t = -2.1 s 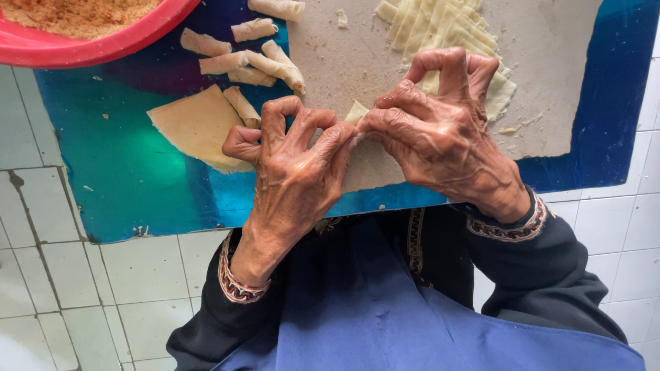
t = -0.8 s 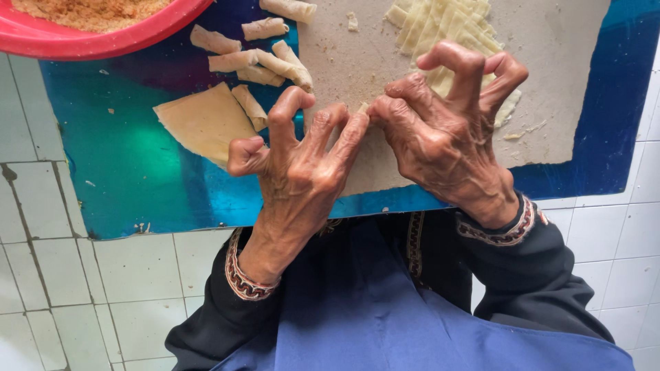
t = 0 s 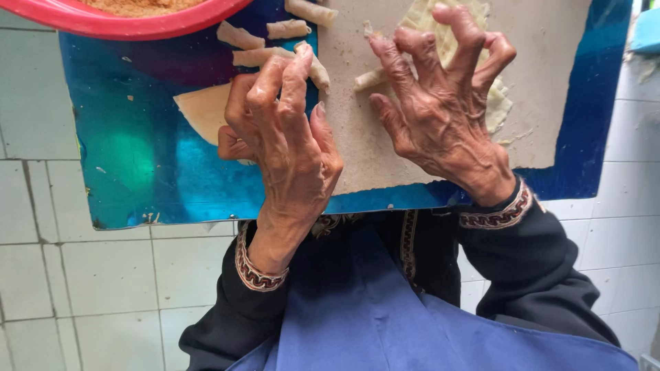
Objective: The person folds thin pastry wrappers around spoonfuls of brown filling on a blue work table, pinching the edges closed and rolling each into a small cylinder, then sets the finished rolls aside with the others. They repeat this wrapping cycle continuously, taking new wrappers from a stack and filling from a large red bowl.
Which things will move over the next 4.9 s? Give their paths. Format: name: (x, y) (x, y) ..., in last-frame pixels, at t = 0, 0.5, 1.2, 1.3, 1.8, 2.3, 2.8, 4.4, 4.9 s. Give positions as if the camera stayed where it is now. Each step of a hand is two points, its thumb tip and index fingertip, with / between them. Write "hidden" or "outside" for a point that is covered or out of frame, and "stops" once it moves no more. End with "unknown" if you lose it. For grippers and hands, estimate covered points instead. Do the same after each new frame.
small filled pastry roll: (370, 79) (309, 11) outside stops
thin pale pastry wrapper: hidden hidden (451, 107) (456, 103) (509, 38) (374, 102) (384, 134) stops
left hand: (313, 109)/(305, 63) (312, 106)/(304, 70) (369, 138)/(392, 105) (401, 146)/(426, 113) (405, 153)/(426, 122) (365, 153)/(363, 121) (352, 161)/(365, 147) (366, 158)/(380, 141) (359, 160)/(364, 141)
right hand: (383, 101)/(384, 52) (360, 62)/(346, 28) (452, 132)/(462, 129) (459, 125)/(469, 122) (541, 25)/(532, 32) (402, 108)/(409, 105) (369, 33)/(377, 22) unknown

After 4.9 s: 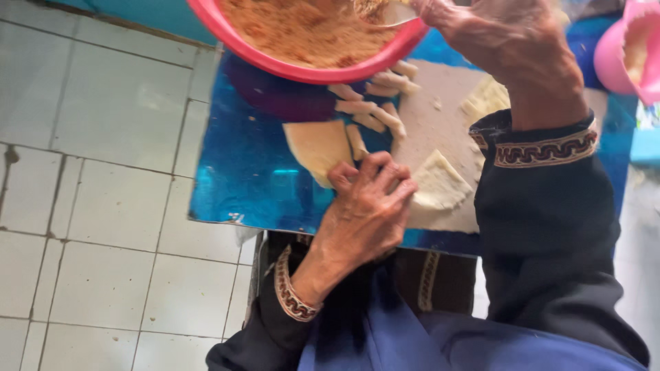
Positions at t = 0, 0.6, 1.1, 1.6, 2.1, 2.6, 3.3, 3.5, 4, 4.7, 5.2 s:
thin pale pastry wrapper: (438, 183) (438, 183) (438, 183) (438, 183) (438, 183) (438, 183) (429, 186) (433, 185) (427, 183) (427, 174) (426, 170)
white plastic spoon: (395, 14) (455, 185) (454, 186) (466, 185) (463, 172) (292, 56) hidden hidden hidden hidden hidden
left hand: (401, 205)/(410, 190) (389, 206)/(399, 199) (390, 205)/(400, 198) (392, 204)/(402, 197) (394, 206)/(403, 196) (389, 202)/(402, 192) (393, 201)/(407, 197) (396, 199)/(414, 192) (402, 209)/(413, 200) (408, 197)/(417, 186) (405, 190)/(416, 178)
right hand: (456, 13)/(457, 5) (461, 191)/(469, 183) (464, 193)/(474, 188) (474, 194)/(481, 189) (472, 174)/(475, 167) unknown

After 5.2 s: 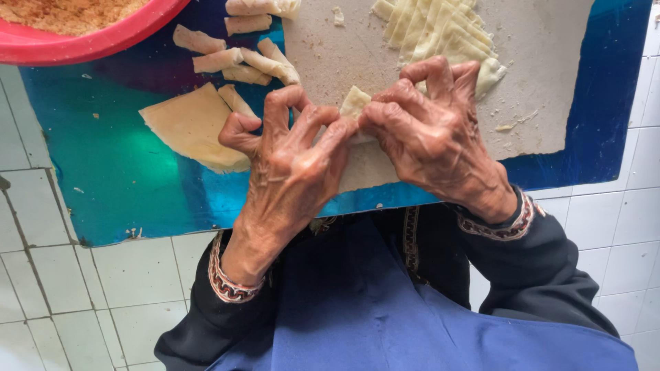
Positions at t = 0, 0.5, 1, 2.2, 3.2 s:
thin pale pastry wrapper: (356, 111) (354, 110) (359, 109) (344, 103) (298, 59)
left hand: (345, 138)/(350, 123) (345, 134)/(347, 123) (336, 132)/(339, 118) (323, 113)/(327, 72) (282, 96)/(270, 59)
right hand: (367, 128)/(371, 116) (364, 136)/(368, 116) (369, 132)/(368, 114) (363, 125)/(364, 91) (323, 67)/(315, 40)

